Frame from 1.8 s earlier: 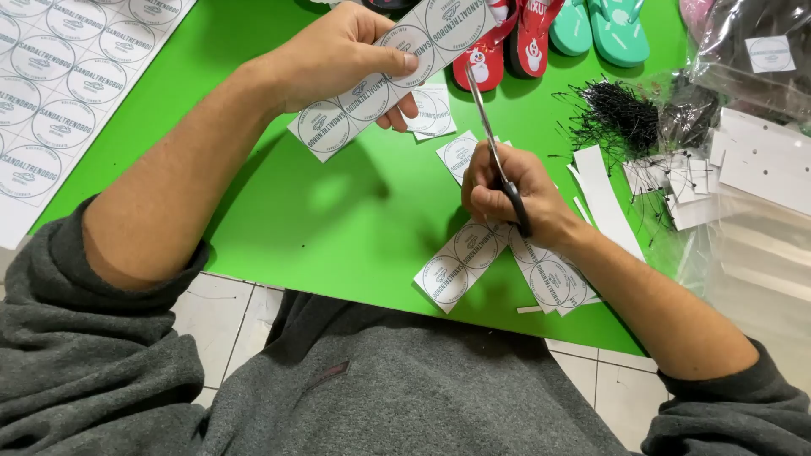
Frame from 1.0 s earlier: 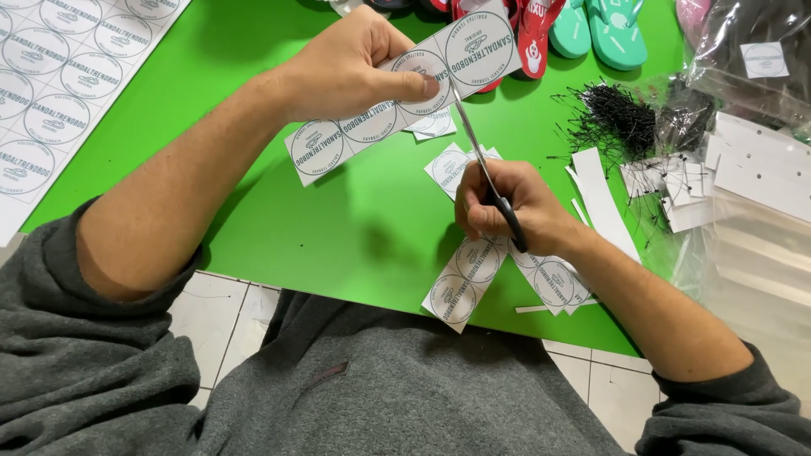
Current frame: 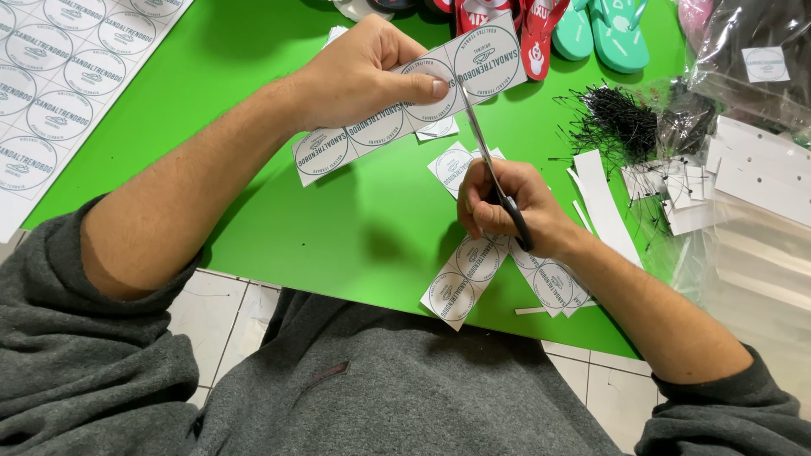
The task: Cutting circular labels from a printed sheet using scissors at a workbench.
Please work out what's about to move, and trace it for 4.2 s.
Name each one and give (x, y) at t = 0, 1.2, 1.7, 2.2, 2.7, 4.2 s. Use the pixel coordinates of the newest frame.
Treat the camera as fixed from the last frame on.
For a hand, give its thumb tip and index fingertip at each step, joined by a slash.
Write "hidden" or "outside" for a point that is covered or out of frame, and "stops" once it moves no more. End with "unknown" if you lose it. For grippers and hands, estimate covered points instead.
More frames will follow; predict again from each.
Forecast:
left hand: (452, 91)/(443, 111) (449, 93)/(426, 117) (450, 98)/(387, 108) (451, 101)/(400, 117) (454, 106)/(396, 120) (452, 113)/(423, 136)

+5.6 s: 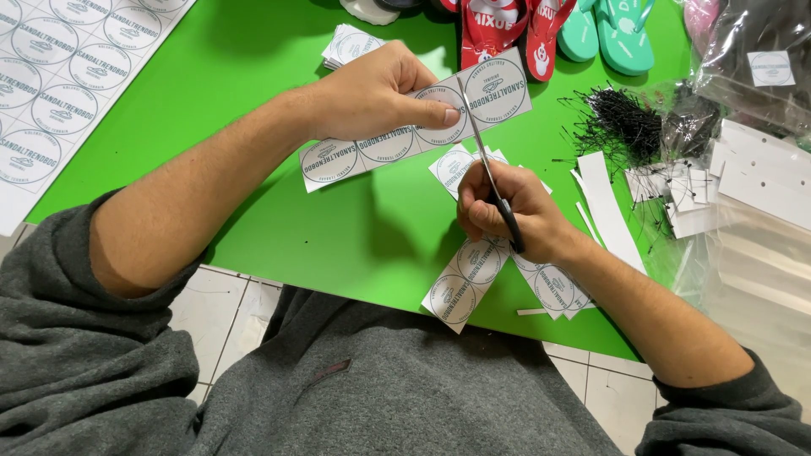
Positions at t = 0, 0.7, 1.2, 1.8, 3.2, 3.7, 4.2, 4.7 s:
strip of round printed labels: (416, 125) (416, 128) (414, 127) (415, 128) (403, 136) stops
left hand: (462, 121)/(420, 142) (462, 123)/(407, 136) (461, 126)/(402, 133) (462, 126)/(414, 144) (454, 132)/(392, 127) (454, 135)/(401, 140) stops
right hand: (468, 208)/(471, 209) (467, 205)/(471, 209) (470, 211)/(467, 210) (470, 211)/(468, 209) (467, 215)/(465, 211) (467, 217)/(462, 212) (463, 216)/(464, 211) (455, 218)/(463, 213)

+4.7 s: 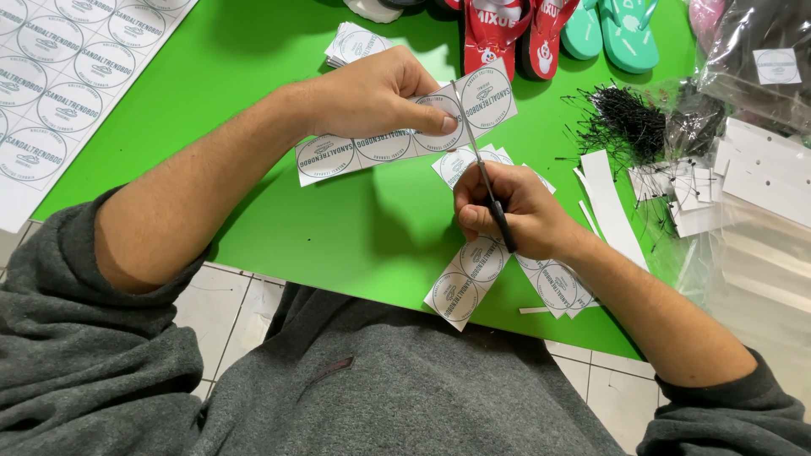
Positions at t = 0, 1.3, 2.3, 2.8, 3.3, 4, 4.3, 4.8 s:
black-handled scissors: (489, 187) (490, 182) (531, 149) (536, 149) (583, 129) (573, 127) (550, 146) (504, 178)
strip of round printed labels: (405, 133) (383, 137) (382, 163) (403, 165) (462, 96) (463, 54) outside (466, 33)
left hand: (458, 130)/(409, 140) (458, 126)/(404, 131) (452, 166)/(420, 172) (454, 172)/(436, 174) (460, 89)/(458, 77) (448, 62)/(453, 53) (437, 18)/(423, 14) (468, 56)/(414, 46)
right hand: (457, 216)/(466, 211) (458, 209)/(469, 208) (485, 162)/(498, 160) (477, 166)/(515, 155) (534, 115)/(570, 121) (532, 114)/(553, 116) (522, 163)/(515, 160) (474, 203)/(480, 198)

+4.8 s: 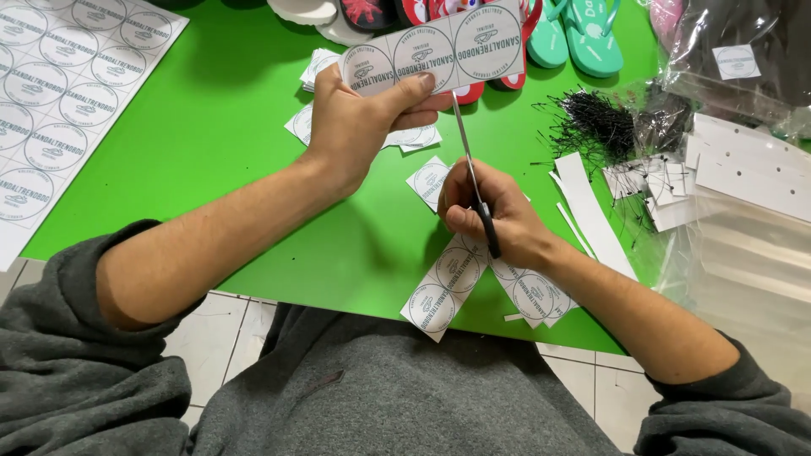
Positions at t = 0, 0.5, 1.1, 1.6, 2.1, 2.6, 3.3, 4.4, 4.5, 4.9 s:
strip of round printed labels: (428, 54) (414, 48) (431, 62) (437, 71) (438, 71) (437, 70) (436, 71) (443, 77) stops
left hand: (430, 76)/(382, 69) (420, 66)/(358, 65) (436, 84)/(412, 89) (443, 94)/(433, 96) (442, 94)/(428, 98) (441, 94)/(427, 95) (443, 94)/(419, 94) (449, 99)/(393, 92) (448, 98)/(388, 89) (449, 98)/(391, 95)
right hand: (447, 213)/(455, 208) (448, 214)/(453, 209) (450, 208)/(448, 207) (453, 205)/(451, 203) (454, 204)/(451, 204) (451, 201)/(451, 203) (456, 202)/(452, 203) stops

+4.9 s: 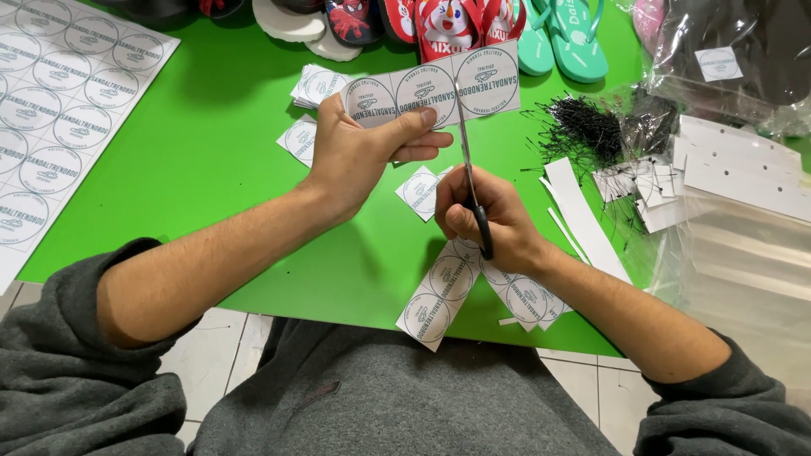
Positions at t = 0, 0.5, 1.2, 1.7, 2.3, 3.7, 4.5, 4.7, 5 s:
strip of round printed labels: (428, 91) (431, 97) (434, 100) (434, 99) (438, 102) (439, 105) (426, 100) (410, 111) (409, 103)
left hand: (434, 112)/(379, 110) (439, 115)/(432, 117) (439, 121)/(433, 120) (443, 121)/(436, 125) (448, 120)/(440, 125) (452, 126)/(445, 125) (448, 122)/(441, 121) (445, 123)/(438, 122) (438, 115)/(435, 113)
right hand: (448, 211)/(445, 213) (447, 206)/(435, 208) (447, 205)/(437, 207) (444, 200)/(434, 205) (444, 198)/(436, 204) (443, 195)/(437, 203) (440, 193)/(435, 198) (438, 195)/(435, 201) (448, 187)/(442, 191)

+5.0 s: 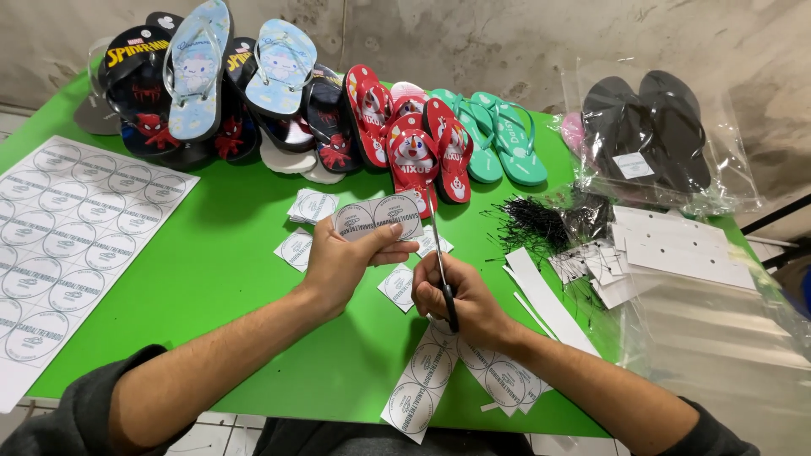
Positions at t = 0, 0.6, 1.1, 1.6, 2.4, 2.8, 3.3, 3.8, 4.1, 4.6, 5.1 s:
black-handled scissors: (442, 275) (445, 273) (444, 273) (433, 286) (431, 299) (432, 292) (433, 294) (430, 293) stops
strip of round printed labels: (378, 219) (384, 222) (373, 212) (360, 202) (376, 201) (384, 205) (395, 212) stops
left hand: (401, 227)/(400, 224) (397, 225)/(397, 217) (382, 218)/(385, 211) (367, 209)/(369, 207) (378, 213)/(375, 199) (386, 218)/(385, 205) (394, 228)/(385, 206) (393, 229)/(382, 207) (391, 230)/(380, 210) (388, 230)/(380, 209) (389, 227)/(379, 219)
right hand: (415, 282)/(412, 285) (416, 279)/(417, 280) (413, 283)/(413, 283) (405, 303)/(405, 302) (405, 315)/(405, 312) (404, 311)/(407, 312) (404, 312)/(406, 314) (401, 312)/(403, 317) (401, 314)/(402, 318) (400, 316)/(402, 319) (402, 316)/(410, 317)

